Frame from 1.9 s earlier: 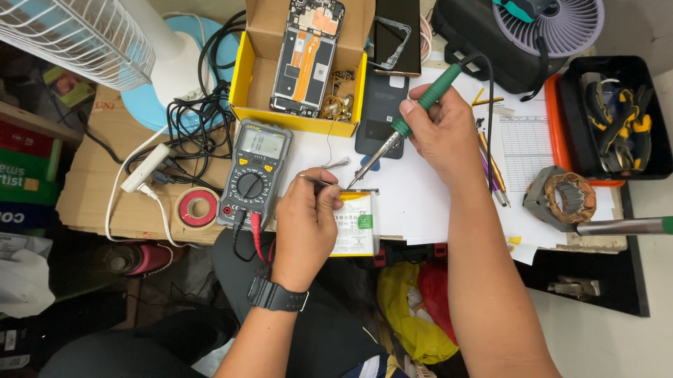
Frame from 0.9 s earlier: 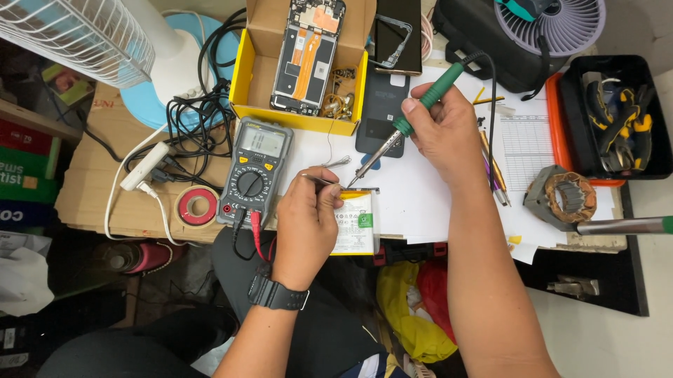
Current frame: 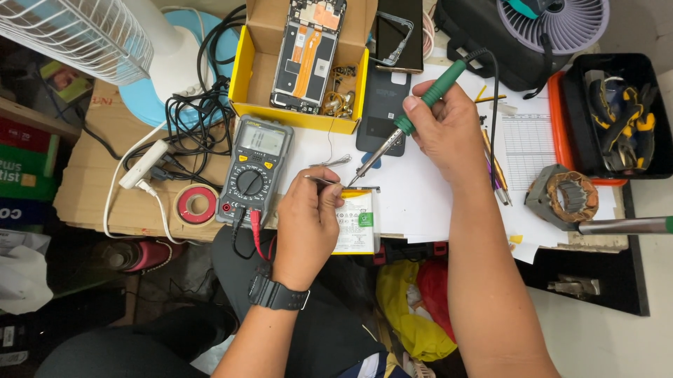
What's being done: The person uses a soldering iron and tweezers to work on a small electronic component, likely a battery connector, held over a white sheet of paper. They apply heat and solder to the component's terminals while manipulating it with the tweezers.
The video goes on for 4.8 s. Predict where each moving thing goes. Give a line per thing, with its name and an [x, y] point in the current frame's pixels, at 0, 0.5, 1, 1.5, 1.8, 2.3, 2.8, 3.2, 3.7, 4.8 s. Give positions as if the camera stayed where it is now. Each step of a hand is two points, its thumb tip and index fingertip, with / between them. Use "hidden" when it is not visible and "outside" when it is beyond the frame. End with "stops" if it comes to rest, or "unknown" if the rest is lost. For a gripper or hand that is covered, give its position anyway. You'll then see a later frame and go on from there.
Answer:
right hand: [409, 96]/[414, 91] [409, 96]/[414, 92] [409, 97]/[414, 92] [408, 96]/[413, 92] [412, 95]/[417, 90] [424, 92]/[427, 87] stops

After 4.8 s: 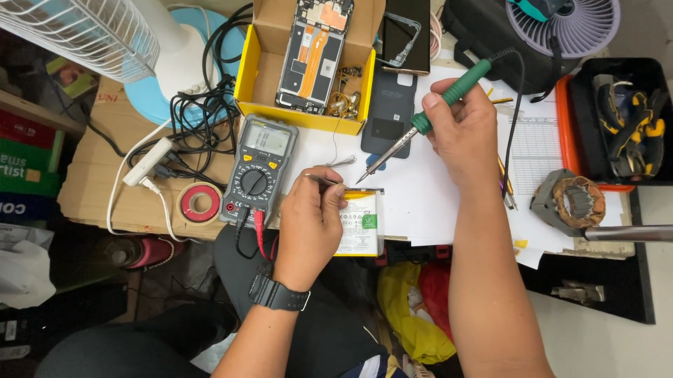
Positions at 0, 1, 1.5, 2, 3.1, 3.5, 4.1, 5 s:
green-handled soldering iron: [422, 122] [549, 153] [575, 172] [541, 180] [558, 188] [530, 189] [527, 201] [519, 199]
metal tweezers: [326, 182] hidden hidden [360, 183] [432, 176] stops
white and yellow phone battery: [357, 223] [359, 220] [374, 220] [373, 212] [379, 217] stops
small bundle of solder wire: [338, 163] [338, 163] [338, 163] [338, 163] [338, 163] [348, 151] [393, 180] [368, 187]
left hand: [334, 183]/[336, 183] [391, 236]/[341, 227] [368, 252]/[357, 225] [346, 242]/[357, 210] [401, 177]/[409, 169] [330, 163]/[337, 156] [381, 173]/[393, 186] [377, 194]/[375, 190]
right hand: [432, 93]/[435, 88] [566, 164]/[586, 156] [599, 183]/[613, 175] [561, 188]/[571, 177] [567, 202]/[583, 194] [544, 198]/[554, 185] [564, 204]/[546, 193] [554, 202]/[539, 192]

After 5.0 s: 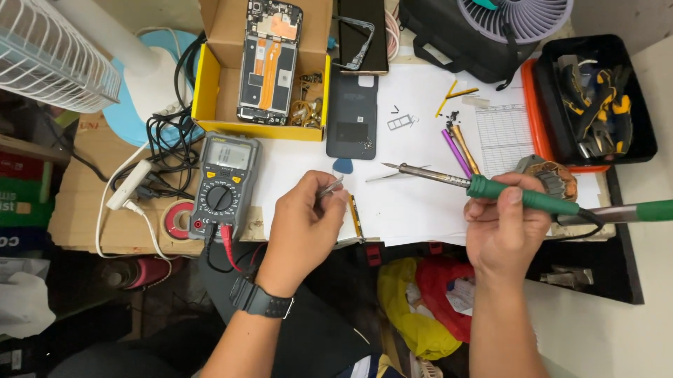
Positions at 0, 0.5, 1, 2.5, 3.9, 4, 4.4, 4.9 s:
green-handled soldering iron: [482, 188] [475, 186] [482, 181] [460, 197] [448, 196] stops
small bundle of solder wire: [329, 190] [330, 191] [335, 201] [324, 206] [328, 214] stops
left hand: [339, 196]/[338, 192] [345, 195]/[343, 196] [342, 207]/[343, 200] [338, 215]/[334, 203] [332, 213]/[333, 207] stops
right hand: [513, 188]/[501, 180] [490, 188]/[496, 181] [499, 181]/[504, 178] [475, 181]/[479, 187] [461, 177]/[465, 187] stops

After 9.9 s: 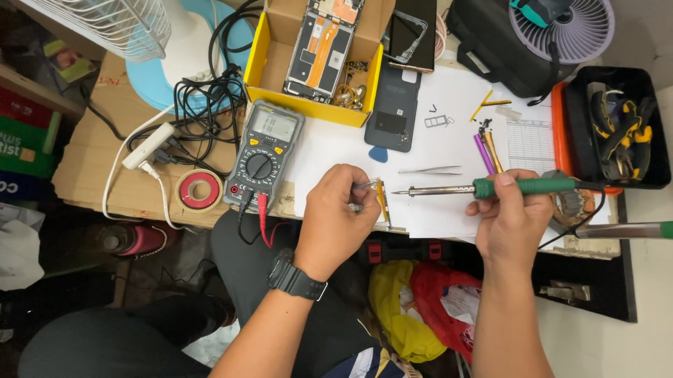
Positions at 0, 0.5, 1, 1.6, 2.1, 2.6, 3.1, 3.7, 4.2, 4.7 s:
green-handled soldering iron: [484, 188] [490, 189] [496, 189] [504, 197] [500, 191] [500, 186] [493, 185] [483, 185] [478, 182] [475, 181]
metal tweezers: [430, 171] [430, 171] [430, 171] [416, 168] [371, 164] [375, 171] [365, 179] [380, 192] [364, 193] [362, 193]
small bundle of solder wire: [357, 193] [367, 183] [367, 167] [357, 168] stops
left hand: [365, 193]/[364, 188] [373, 187]/[369, 179] [350, 166]/[353, 135] [405, 166]/[404, 160] [350, 130]/[356, 140] [387, 173]/[381, 162] [385, 184]/[385, 174] [390, 196]/[392, 187] [369, 197]/[373, 195] [370, 198]/[372, 197]
right hand: [503, 175]/[501, 182] [510, 175]/[509, 182] [517, 177]/[517, 184] [526, 181]/[525, 187] [518, 174]/[518, 183] [519, 169]/[517, 179] [511, 169]/[512, 178] [498, 170]/[497, 177] [494, 165]/[491, 173] [491, 163]/[489, 172]

